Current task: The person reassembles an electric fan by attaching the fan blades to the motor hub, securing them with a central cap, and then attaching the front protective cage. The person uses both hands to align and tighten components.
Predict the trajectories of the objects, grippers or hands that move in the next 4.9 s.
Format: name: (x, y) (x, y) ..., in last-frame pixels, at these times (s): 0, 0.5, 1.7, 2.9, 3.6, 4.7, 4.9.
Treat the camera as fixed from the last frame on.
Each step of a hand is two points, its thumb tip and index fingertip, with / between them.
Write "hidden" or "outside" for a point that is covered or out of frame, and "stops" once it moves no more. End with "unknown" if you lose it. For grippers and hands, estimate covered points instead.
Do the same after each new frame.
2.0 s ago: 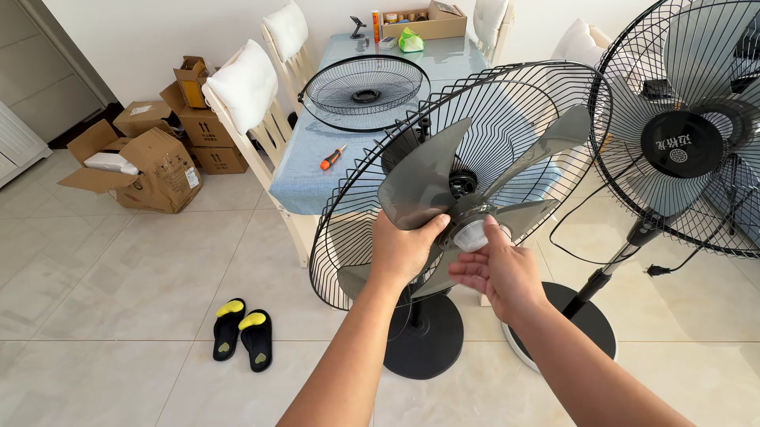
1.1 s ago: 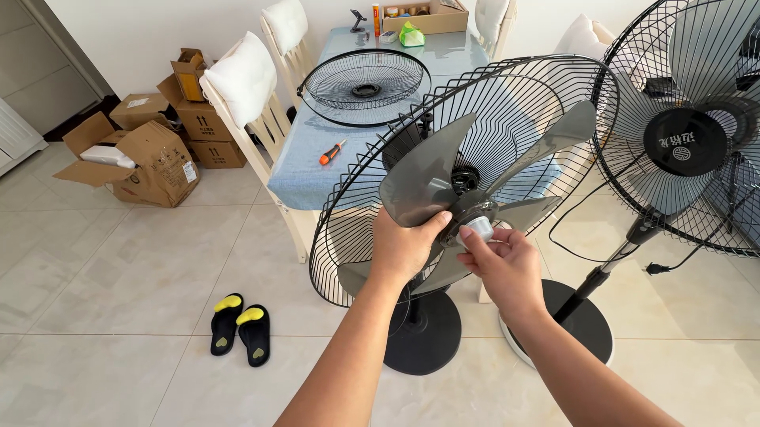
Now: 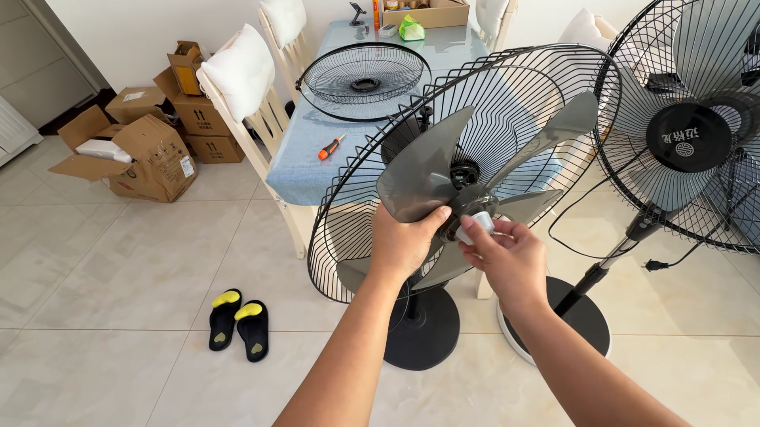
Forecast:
right hand: (468, 220)/(484, 224) (511, 211)/(475, 244) (497, 214)/(474, 241) (493, 216)/(473, 249) (473, 233)/(492, 227) (467, 242)/(490, 226) (492, 222)/(475, 244)

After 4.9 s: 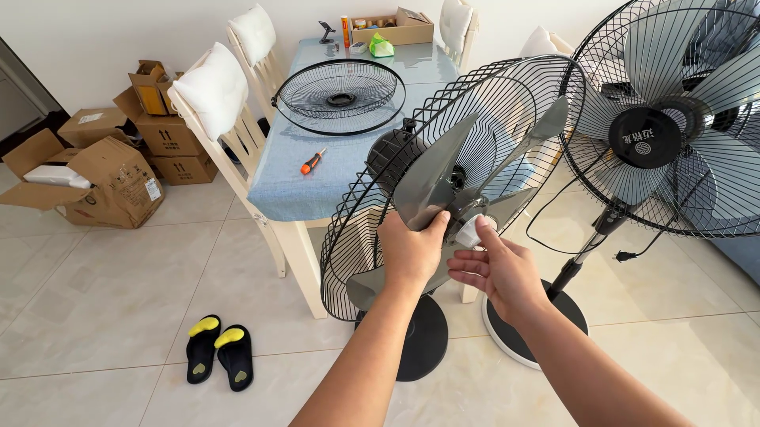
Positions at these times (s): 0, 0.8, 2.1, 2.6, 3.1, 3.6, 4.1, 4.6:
right hand: (485, 220)/(469, 243) (469, 229)/(480, 222) (461, 239)/(490, 213) (485, 212)/(481, 226) (472, 221)/(469, 239) (498, 205)/(482, 230) (481, 216)/(468, 247) (502, 211)/(497, 225)

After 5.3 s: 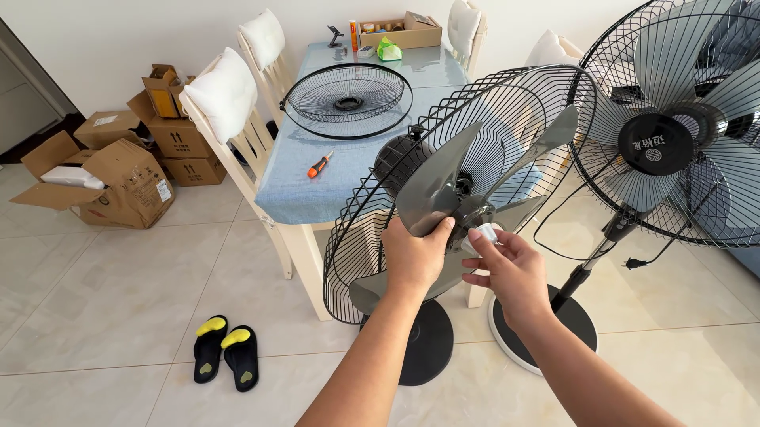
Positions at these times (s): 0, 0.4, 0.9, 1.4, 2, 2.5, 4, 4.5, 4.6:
white plastic blade cap: (480, 236) (479, 239) (479, 238) (480, 237) (480, 234) (481, 235) (516, 279) (485, 301) (459, 305)
gray translucent fan blades: (471, 213) (472, 214) (472, 214) (473, 213) (471, 212) (470, 213) (467, 215) (466, 230) (466, 230)
left hand: (449, 219)/(444, 217) (450, 218)/(443, 216) (451, 219)/(442, 217) (452, 218)/(443, 216) (449, 219)/(440, 216) (448, 218)/(441, 215) (443, 237)/(421, 213) (418, 310)/(414, 272) (400, 330)/(405, 289)
right hand: (476, 233)/(481, 233) (502, 221)/(467, 255) (507, 217)/(484, 231) (472, 246)/(491, 229) (477, 239)/(489, 223) (464, 239)/(488, 235) (509, 301)/(526, 256) (486, 328)/(488, 273) (462, 331)/(461, 277)

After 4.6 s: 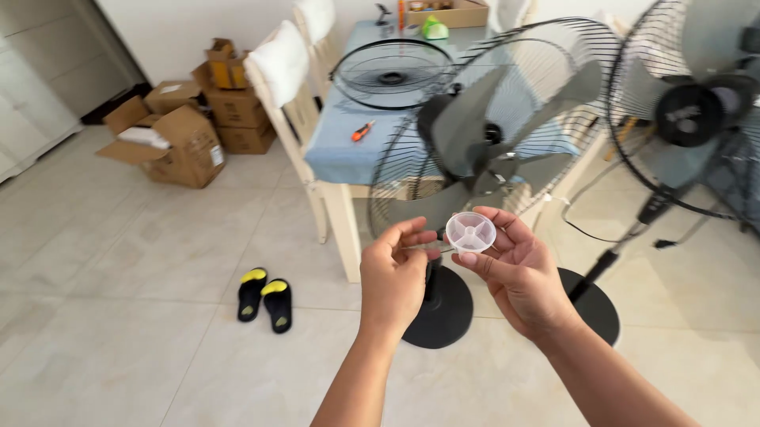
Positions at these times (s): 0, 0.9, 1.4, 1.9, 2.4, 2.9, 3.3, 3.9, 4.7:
white plastic blade cap: (470, 232) (308, 159) (338, 116) (381, 131) (401, 142) (402, 143) (387, 117) stops
left hand: (416, 255)/(424, 223) (254, 180)/(268, 166) (272, 140)/(284, 129) (310, 119)/(322, 113) (336, 116)/(345, 113) (344, 114)/(351, 111) (338, 108)/(347, 107) (315, 133)/(325, 136) (356, 160)/(369, 159)
right hand: (471, 255)/(475, 213) (295, 166)/(318, 146) (328, 121)/(349, 110) (377, 139)/(399, 133) (398, 153)/(418, 147) (397, 157)/(419, 146) (389, 140)/(404, 140) (355, 155)/(353, 160) (369, 244)/(360, 255)

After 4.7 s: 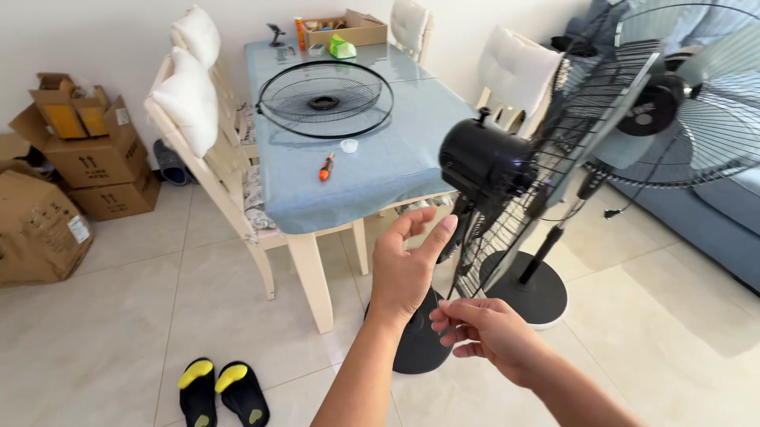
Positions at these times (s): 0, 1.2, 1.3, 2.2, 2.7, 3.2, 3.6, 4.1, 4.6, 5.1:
gray translucent fan blades: (572, 172) (574, 184) (577, 182) (594, 181) (588, 183) (572, 185) (575, 176) (609, 187) (607, 186) (594, 187)
black pedestal fan with open rear cage: (528, 176) (531, 171) (529, 169) (541, 165) (543, 171) (551, 168) (488, 175) (504, 173) (512, 164) (503, 169)
left hand: (450, 221)/(435, 212) (506, 194)/(485, 170) (493, 193)/(481, 170) (507, 190)/(492, 172) (501, 190)/(487, 172) (521, 188)/(490, 167) (697, 204)/(688, 189) (533, 258)/(508, 242) (515, 189)/(514, 185) (523, 187)/(509, 202)
right hand: (449, 304)/(438, 319) (515, 218)/(544, 166) (515, 219)/(544, 164) (517, 223)/(562, 163) (523, 211)/(546, 176) (534, 203)/(531, 209) (533, 203)/(527, 209) (549, 210)/(560, 167) (534, 222)/(547, 168) (524, 221)/(547, 178)

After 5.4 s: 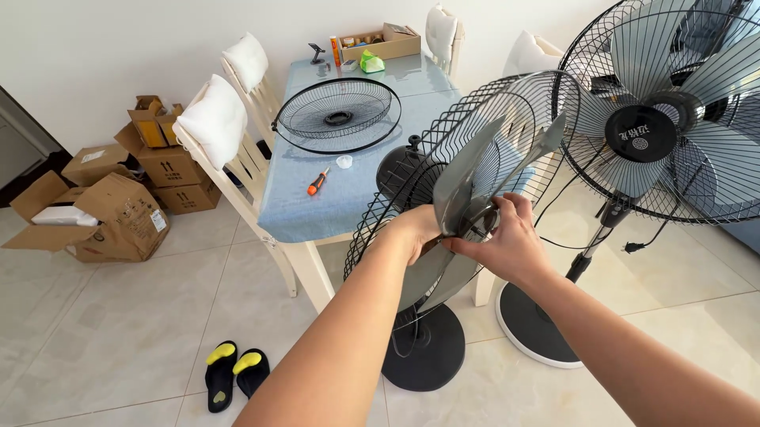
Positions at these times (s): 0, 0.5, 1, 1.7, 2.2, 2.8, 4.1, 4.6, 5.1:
left hand: (468, 208)/(461, 226) (455, 145)/(484, 166) (451, 155)/(479, 174) (456, 157)/(480, 177) (449, 182)/(465, 203) (453, 197)/(464, 219) (444, 189)/(457, 207) (440, 210)/(448, 224) (432, 265)/(424, 250)
right hand: (448, 248)/(503, 202) (450, 251)/(498, 192) (449, 252)/(494, 188) (449, 255)/(492, 198) (483, 233)/(479, 249) (480, 235)/(479, 247) (483, 238)/(484, 241) (481, 231)/(490, 229) (483, 208)/(518, 195)

